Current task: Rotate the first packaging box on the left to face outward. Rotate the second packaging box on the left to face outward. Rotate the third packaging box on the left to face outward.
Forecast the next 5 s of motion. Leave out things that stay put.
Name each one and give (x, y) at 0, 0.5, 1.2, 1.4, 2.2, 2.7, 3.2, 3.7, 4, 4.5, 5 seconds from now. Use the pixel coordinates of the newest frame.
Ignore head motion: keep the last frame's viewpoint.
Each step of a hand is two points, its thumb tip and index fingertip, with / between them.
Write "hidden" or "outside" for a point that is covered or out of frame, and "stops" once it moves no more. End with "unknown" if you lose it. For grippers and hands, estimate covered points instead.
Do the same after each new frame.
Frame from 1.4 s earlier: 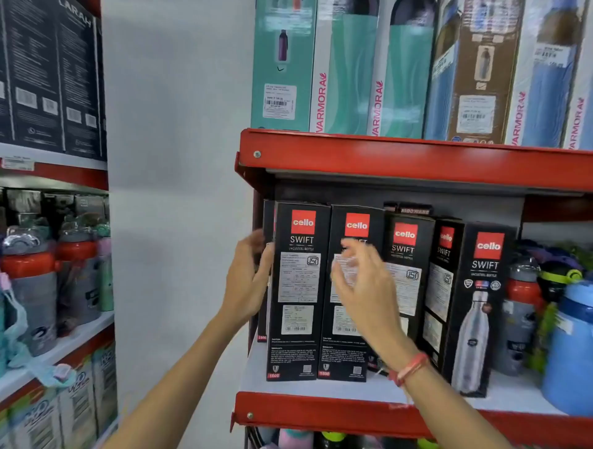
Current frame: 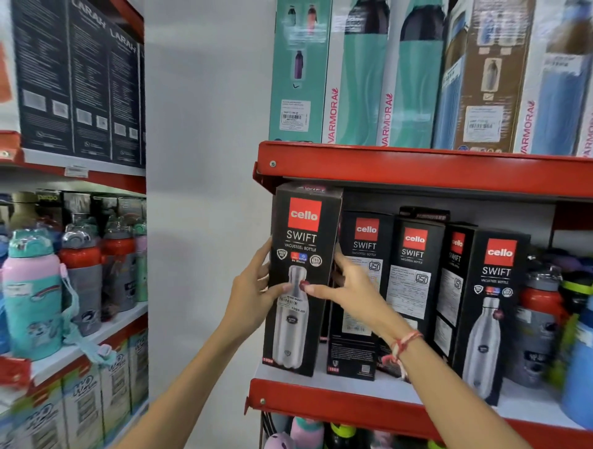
black Cello Swift bottle box: (301, 280) (300, 292) stops
black Cello Swift bottle box: (360, 289) (360, 289) (364, 296) (381, 292) (371, 293) (363, 297) stops
black Cello Swift bottle box: (410, 294) (410, 294) (410, 294) (410, 294) (410, 294) (410, 294) (410, 294) (410, 294) (431, 300) (452, 306) (444, 307)
left hand: (289, 286)/(275, 238) (291, 289)/(279, 251) (303, 288)/(276, 236) (342, 290)/(320, 248) (378, 295)/(351, 263) (356, 301)/(335, 271) (358, 307)/(335, 271) (389, 306)/(391, 281) (396, 314)/(399, 291) (415, 315)/(394, 290) (452, 326)/(425, 296)
right hand: (303, 289)/(319, 245) (302, 285)/(321, 254) (333, 305)/(395, 277) (348, 307)/(415, 266) (379, 299)/(383, 259) (369, 303)/(379, 266) (409, 286)/(413, 276) (451, 314)/(448, 294) (400, 305)/(453, 285) (417, 318)/(485, 276) (462, 327)/(478, 262)

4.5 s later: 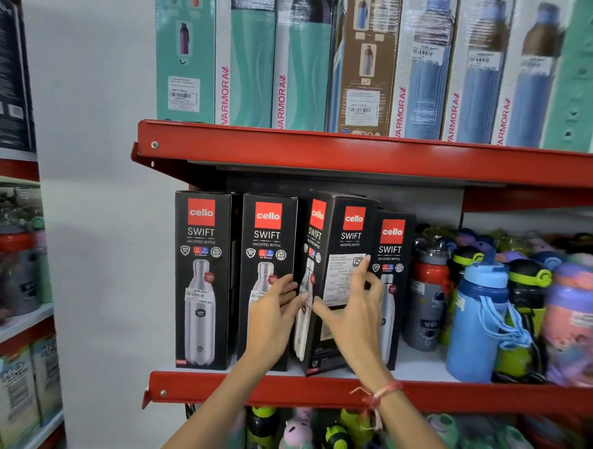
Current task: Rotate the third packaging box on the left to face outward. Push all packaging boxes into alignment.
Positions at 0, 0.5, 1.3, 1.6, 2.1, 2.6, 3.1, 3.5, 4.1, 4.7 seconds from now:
black Cello Swift bottle box: (337, 282) (334, 287) (327, 288) (328, 285) (328, 287) stops
left hand: (306, 294)/(292, 272) (333, 301)/(315, 275) (319, 305)/(297, 275) (288, 324)/(288, 294) (169, 317)/(169, 291) (145, 340)/(157, 305) (257, 337)/(239, 305) (232, 346)/(232, 315) (300, 347)/(302, 325) (314, 352)/(303, 321)
right hand: (306, 296)/(368, 253) (341, 302)/(358, 241) (344, 299)/(356, 255) (317, 304)/(335, 272) (193, 341)/(222, 296) (195, 355)/(217, 306) (261, 338)/(287, 308) (268, 359)/(287, 315) (332, 350)/(353, 318) (327, 365)/(355, 315)

